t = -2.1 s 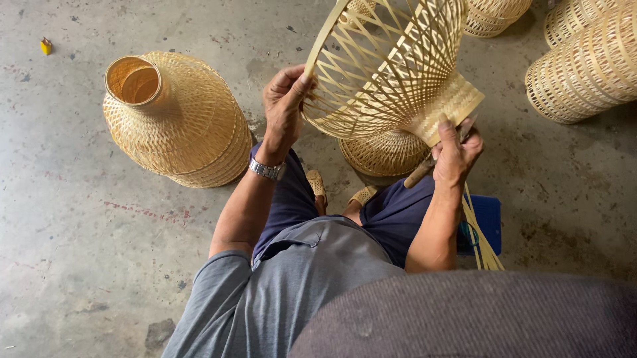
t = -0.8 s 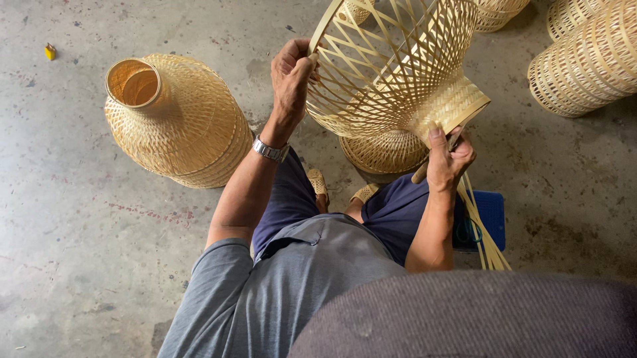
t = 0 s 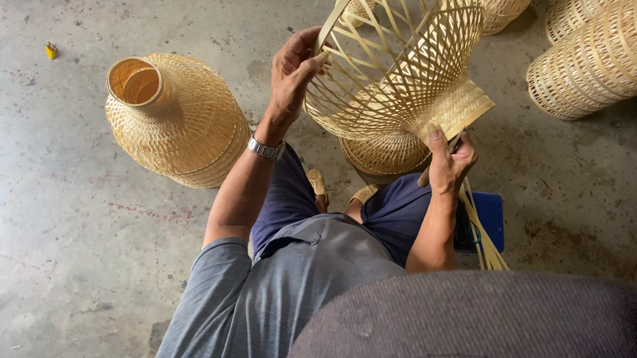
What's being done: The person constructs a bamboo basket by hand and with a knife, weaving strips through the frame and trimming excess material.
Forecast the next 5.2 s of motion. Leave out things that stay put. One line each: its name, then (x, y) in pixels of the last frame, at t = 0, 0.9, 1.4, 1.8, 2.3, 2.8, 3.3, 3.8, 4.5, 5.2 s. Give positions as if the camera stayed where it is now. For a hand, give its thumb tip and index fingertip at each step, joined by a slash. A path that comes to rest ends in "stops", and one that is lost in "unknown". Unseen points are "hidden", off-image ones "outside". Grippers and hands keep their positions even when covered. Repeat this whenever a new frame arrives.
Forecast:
open-weave flared bamboo basket: (394, 68) (395, 67) (398, 67) (396, 68) (398, 65) (400, 66) (396, 69) (396, 68) (394, 49) (379, 50)
wooden-handled knife: (441, 159) (444, 158) (448, 157) (445, 158) (444, 159) (447, 157) (450, 155) (453, 157) (427, 120) (435, 109)
left hand: (321, 56)/(325, 31) (319, 56)/(321, 41) (320, 48)/(329, 47) (314, 53)/(320, 56) (311, 60)/(323, 57) (316, 58)/(323, 49) (320, 47)/(326, 31) (322, 51)/(327, 30) (328, 52)/(328, 26) (294, 58)/(278, 38)
right hand: (434, 129)/(436, 143) (436, 130)/(437, 136) (434, 133)/(442, 143) (428, 133)/(436, 141) (436, 129)/(439, 139) (436, 128)/(445, 150) (434, 130)/(443, 150) (437, 130)/(443, 140) (411, 97)/(423, 94) (410, 94)/(422, 103)

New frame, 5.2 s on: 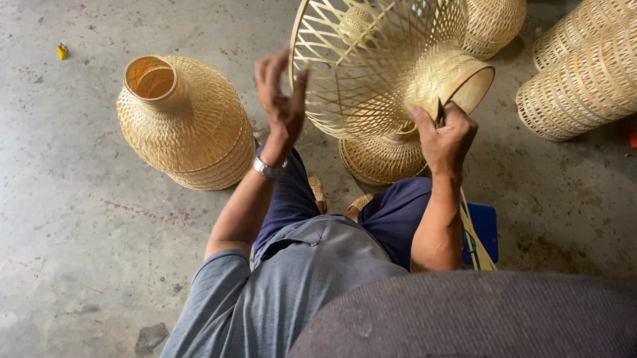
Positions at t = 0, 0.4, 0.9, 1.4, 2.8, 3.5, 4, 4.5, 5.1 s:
open-weave flared bamboo basket: (388, 62) (382, 67) (382, 65) (382, 64) (350, 110) (349, 149) (359, 162) (364, 173) (361, 181)
wooden-handled knife: (441, 121) (427, 127) (428, 130) (431, 131) (444, 70) (424, 150) (411, 201) (408, 221) (398, 229)
left hand: (306, 65)/(292, 45) (336, 89)/(324, 74) (336, 90)/(334, 72) (335, 83)/(335, 65) (289, 132)/(315, 105) (295, 176)/(326, 151) (315, 198)/(345, 174) (322, 220)/(352, 192) (319, 226)/(348, 192)
right hand: (417, 105)/(428, 115) (404, 111)/(418, 120) (405, 113)/(418, 125) (408, 113)/(420, 125) (412, 83)/(422, 52) unknown

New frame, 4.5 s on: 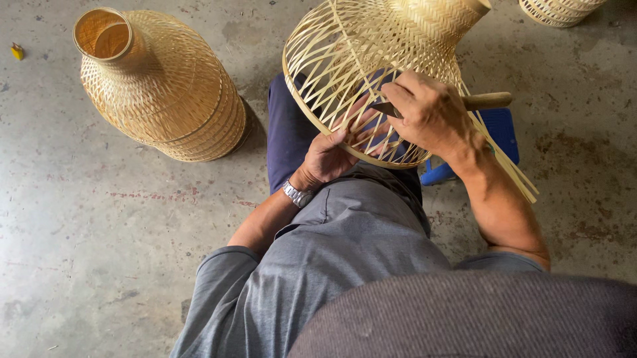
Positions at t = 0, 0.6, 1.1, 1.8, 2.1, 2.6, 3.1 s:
open-weave flared bamboo basket: (376, 66) (376, 72) (376, 73) (379, 70) (380, 70) (382, 69) (389, 69)
wooden-handled knife: (438, 104) (429, 114) (421, 117) (422, 118) (422, 120) (414, 105) (423, 109)
left hand: (344, 128)/(368, 97) (342, 135)/(364, 96) (343, 133)/(360, 95) (346, 139)/(360, 92) (347, 140)/(358, 90) (347, 142)/(363, 91) (350, 145)/(367, 95)
right hand: (389, 104)/(388, 91) (386, 103)/(387, 94) (377, 109)/(378, 96) (384, 104)/(383, 91) (382, 110)/(375, 93) (379, 88)/(386, 80) (384, 92)/(383, 82)

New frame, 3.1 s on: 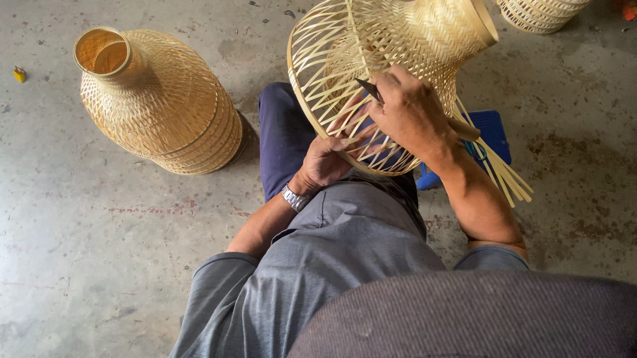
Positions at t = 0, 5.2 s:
left hand: (345, 146)/(360, 98) (359, 109)/(343, 71)
right hand: (377, 94)/(376, 84) outside

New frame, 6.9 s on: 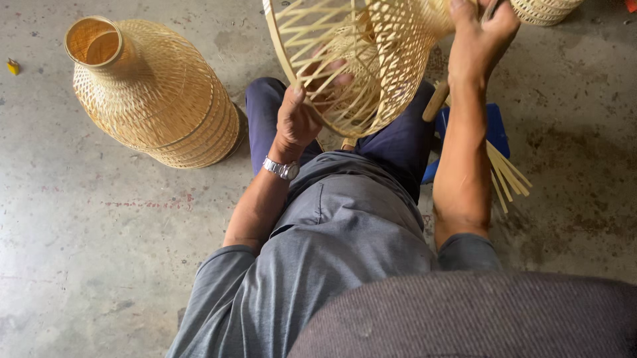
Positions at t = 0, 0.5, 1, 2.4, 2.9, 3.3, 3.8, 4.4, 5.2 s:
open-weave flared bamboo basket: (356, 48) (353, 64) (349, 65) (346, 62) (345, 60) (341, 59) (336, 59) stops
wooden-handled knife: (460, 62) (449, 87) (396, 131) (390, 133) (388, 129) (388, 127) (393, 116) (391, 116) (394, 129)
left hand: (299, 89)/(323, 52) (300, 91)/(328, 64) (306, 93)/(333, 62) (308, 101)/(339, 71) (305, 99)/(336, 70) (326, 104)/(341, 80) (322, 107)/(339, 81) (319, 106)/(337, 77) (320, 103)/(334, 75)
right hand: outside/(466, 9) (447, 38)/(455, 34) (371, 109)/(371, 110) (369, 103)/(364, 101) (367, 99)/(366, 100) (368, 98)/(367, 98) (374, 93)/(374, 86) (372, 88)/(374, 88) (367, 96)/(364, 89)

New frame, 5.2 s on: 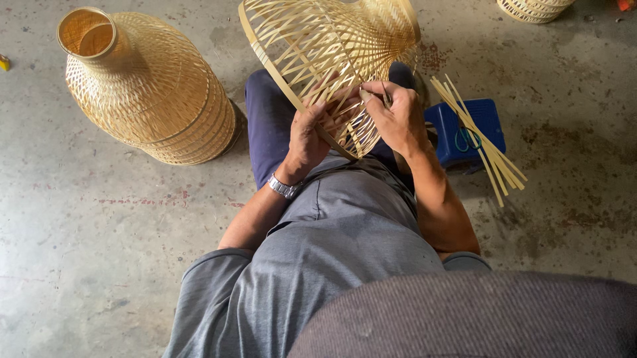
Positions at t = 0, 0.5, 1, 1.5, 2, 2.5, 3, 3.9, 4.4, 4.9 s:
open-weave flared bamboo basket: (333, 58) (332, 57) (329, 57) (328, 60) (328, 61) (332, 62) (335, 60) (310, 67) (334, 59) (336, 50)
wooden-handled knife: (394, 125) (394, 124) (386, 122) (386, 125) (390, 131) (397, 140) (401, 143) (413, 55) (437, 8) (447, 6)
left hand: (320, 100)/(334, 71) (321, 102)/(337, 81) (318, 104)/(336, 82) (319, 104)/(334, 83) (318, 107)/(333, 85) (323, 110)/(338, 87) (323, 109)/(340, 86) (279, 97)/(301, 73) (285, 91)/(292, 84) (308, 85)/(260, 61)
right hand: (367, 92)/(364, 85) (368, 90)/(364, 89) (367, 86)/(365, 87) (365, 95)/(364, 95) (369, 104)/(367, 105) (379, 114)/(376, 117) (382, 119)/(378, 122) (375, 41)/(393, 5) (412, 6)/(426, 11) (423, 2)/(428, 9)

